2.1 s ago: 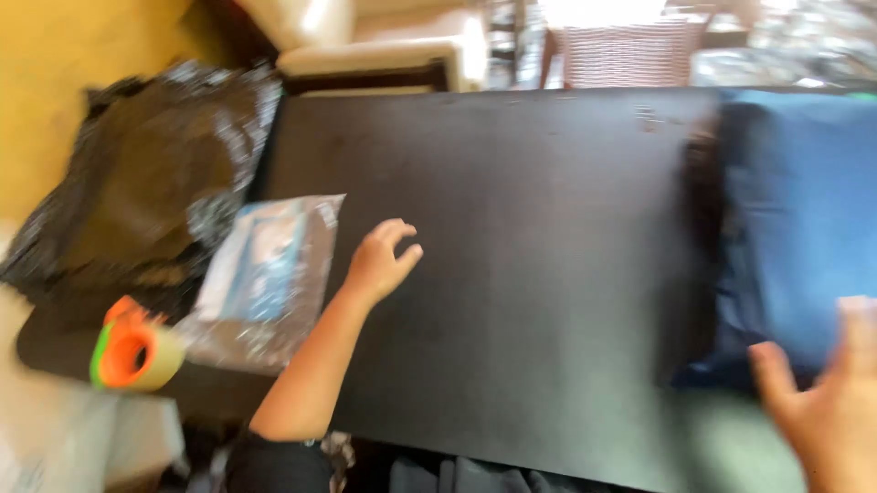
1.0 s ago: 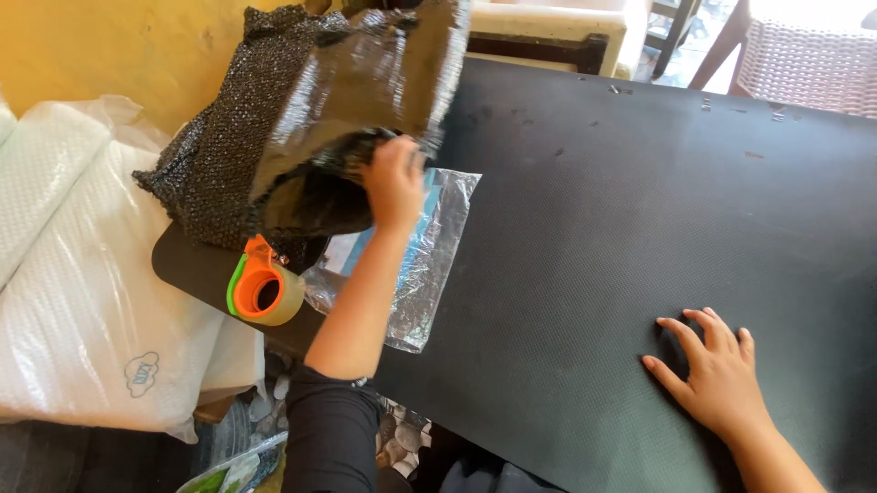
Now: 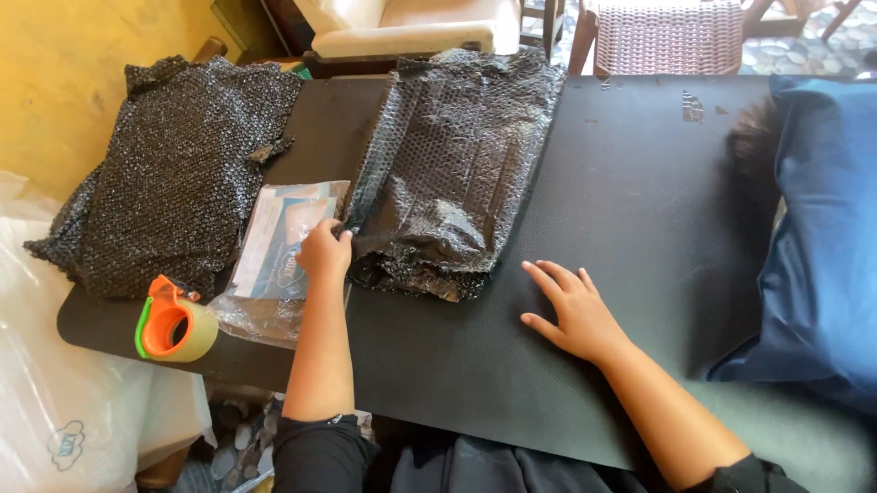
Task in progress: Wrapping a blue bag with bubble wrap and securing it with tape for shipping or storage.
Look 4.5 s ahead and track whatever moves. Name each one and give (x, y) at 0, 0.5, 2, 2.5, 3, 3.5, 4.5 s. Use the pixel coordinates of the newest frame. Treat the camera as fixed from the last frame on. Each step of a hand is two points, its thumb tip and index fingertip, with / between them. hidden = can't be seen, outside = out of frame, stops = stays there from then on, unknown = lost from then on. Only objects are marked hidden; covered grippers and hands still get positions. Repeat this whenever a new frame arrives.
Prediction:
black bubble wrap sheet: (452, 171) (449, 179) (456, 197) (402, 190) (459, 190) (471, 197) (432, 183)
left hand: (350, 232)/(338, 225) (501, 206)/(502, 195) (292, 229)/(284, 222) (397, 234)/(401, 218) (521, 309)/(510, 285) (481, 263)/(486, 256) (216, 184)/(216, 190)
right hand: (526, 318)/(527, 263) (583, 274)/(605, 226) (572, 269)/(594, 238) (468, 258)/(484, 236) (510, 245)/(524, 219) (511, 244)/(506, 240) (634, 227)/(637, 207)

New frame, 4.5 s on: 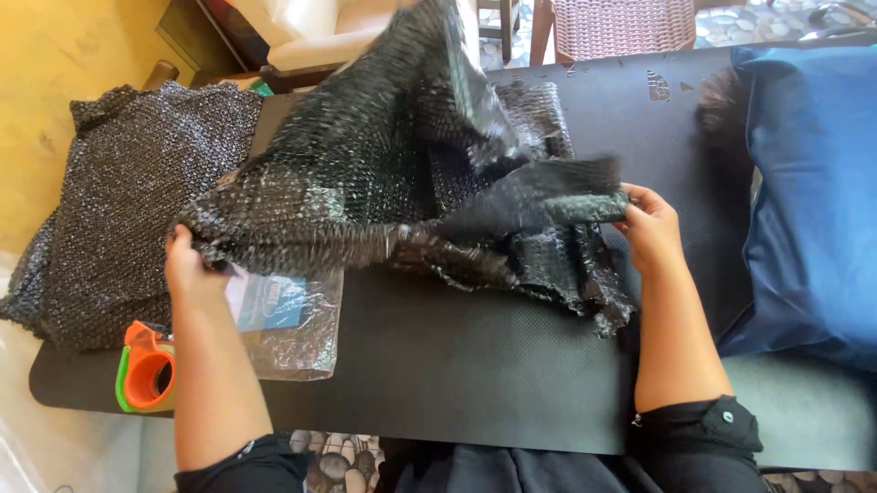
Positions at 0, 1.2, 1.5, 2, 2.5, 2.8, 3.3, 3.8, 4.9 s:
black bubble wrap sheet: (411, 185) (401, 276) (404, 275) (430, 207) (416, 225) (395, 214) (421, 191) (390, 176) (391, 190)
left hand: (185, 212)/(185, 218) (210, 260)/(131, 222) (294, 268)/(267, 239) (103, 205)/(106, 216) (305, 238)/(243, 171) (324, 380)/(326, 299) (202, 312)/(209, 283) outside/(2, 117) (235, 277)/(187, 232)
right hand: (615, 206)/(616, 186) (581, 268)/(587, 177) (511, 296)/(493, 280) (623, 139)/(623, 135) (676, 154)/(694, 147) (670, 157)/(707, 144) (695, 165)/(701, 160) (650, 196)/(644, 181) (612, 200)/(622, 173)

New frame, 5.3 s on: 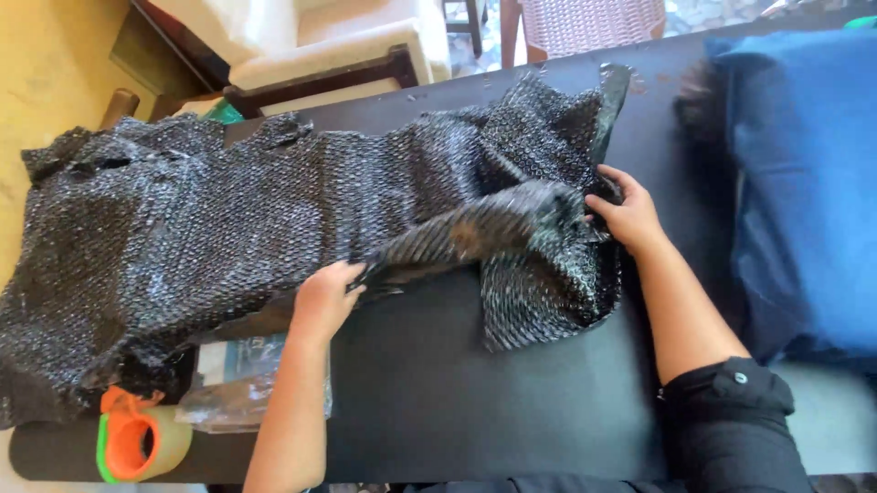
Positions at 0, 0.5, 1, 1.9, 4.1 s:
black bubble wrap sheet: (377, 205) (417, 206) (438, 218) (456, 263) (456, 263)
blue fabric bag with handles: (806, 192) (806, 192) (806, 192) (806, 192) (559, 193)
left hand: (359, 289)/(361, 260) (315, 326)/(299, 290) (372, 290)/(374, 282) (448, 389)/(436, 343) (318, 282)/(293, 257)
right hand: (587, 199)/(599, 164) (640, 151)/(697, 132) (572, 359)/(571, 320) (779, 368)/(825, 328) (778, 258)/(800, 268)

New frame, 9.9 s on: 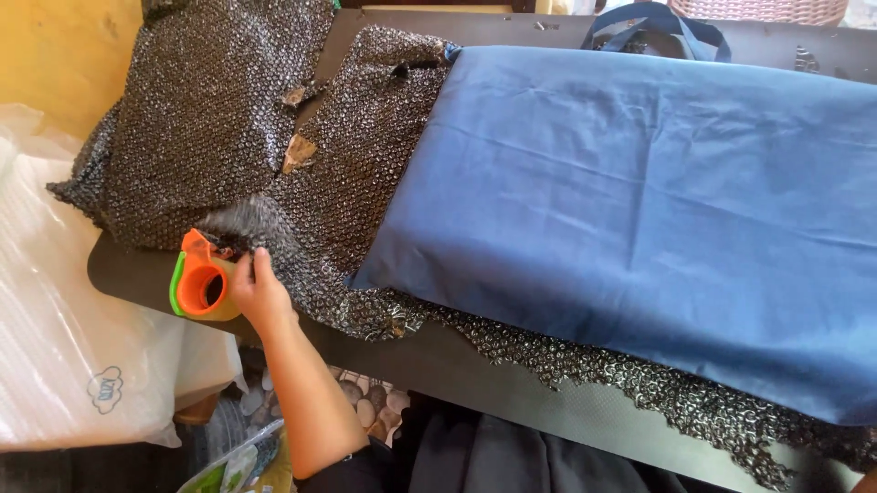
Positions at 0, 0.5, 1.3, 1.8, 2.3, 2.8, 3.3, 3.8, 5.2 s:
black bubble wrap sheet: (356, 205) (449, 229) (460, 219) (472, 216) (448, 222) (501, 157) (480, 159) (482, 158) outside
blue fabric bag with handles: (637, 219) (637, 219) (637, 219) (637, 219) (637, 219) (637, 219) (637, 219) (637, 219) (683, 239)
left hand: (263, 247)/(254, 248) (465, 338)/(467, 342) (457, 349)/(484, 348) (434, 296)/(398, 208) (472, 103)/(437, 91) (533, 65)/(485, 43) (444, 47)/(449, 40) (461, 41)/(457, 31) (402, 234)/(399, 197)

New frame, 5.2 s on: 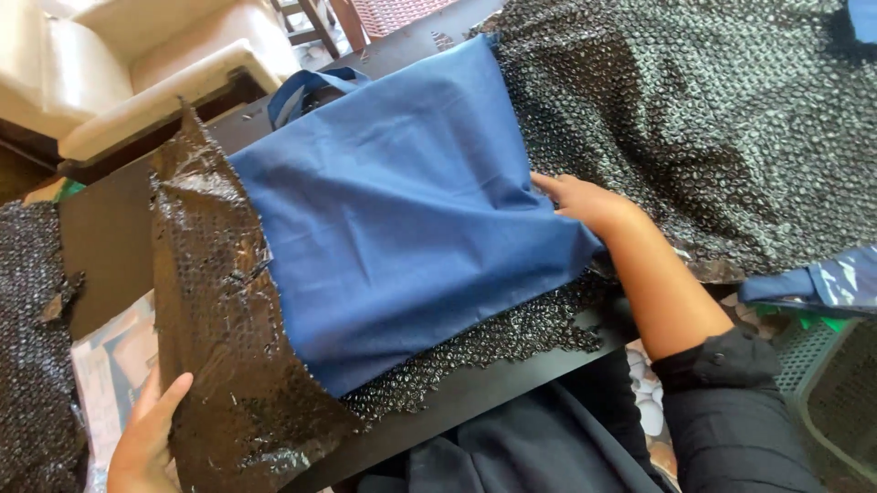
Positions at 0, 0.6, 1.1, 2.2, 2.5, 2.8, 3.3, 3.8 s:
black bubble wrap sheet: (644, 137) (695, 131) (673, 132) (387, 214) (393, 232) (392, 250) (379, 262) (395, 241)
left hand: (187, 369)/(175, 337) (267, 345)/(252, 300) (307, 347)/(250, 277) (269, 332)/(252, 287) (274, 321)/(260, 276) (237, 307)/(238, 286) (239, 324)/(208, 302) (225, 334)/(201, 327)
right hand: (539, 221)/(523, 175) (858, 121)/outside (845, 49)/(828, 97) (273, 418)/(264, 410) (321, 466)/(304, 417) outside/(309, 443) (540, 274)/(544, 221) (568, 206)/(563, 162)

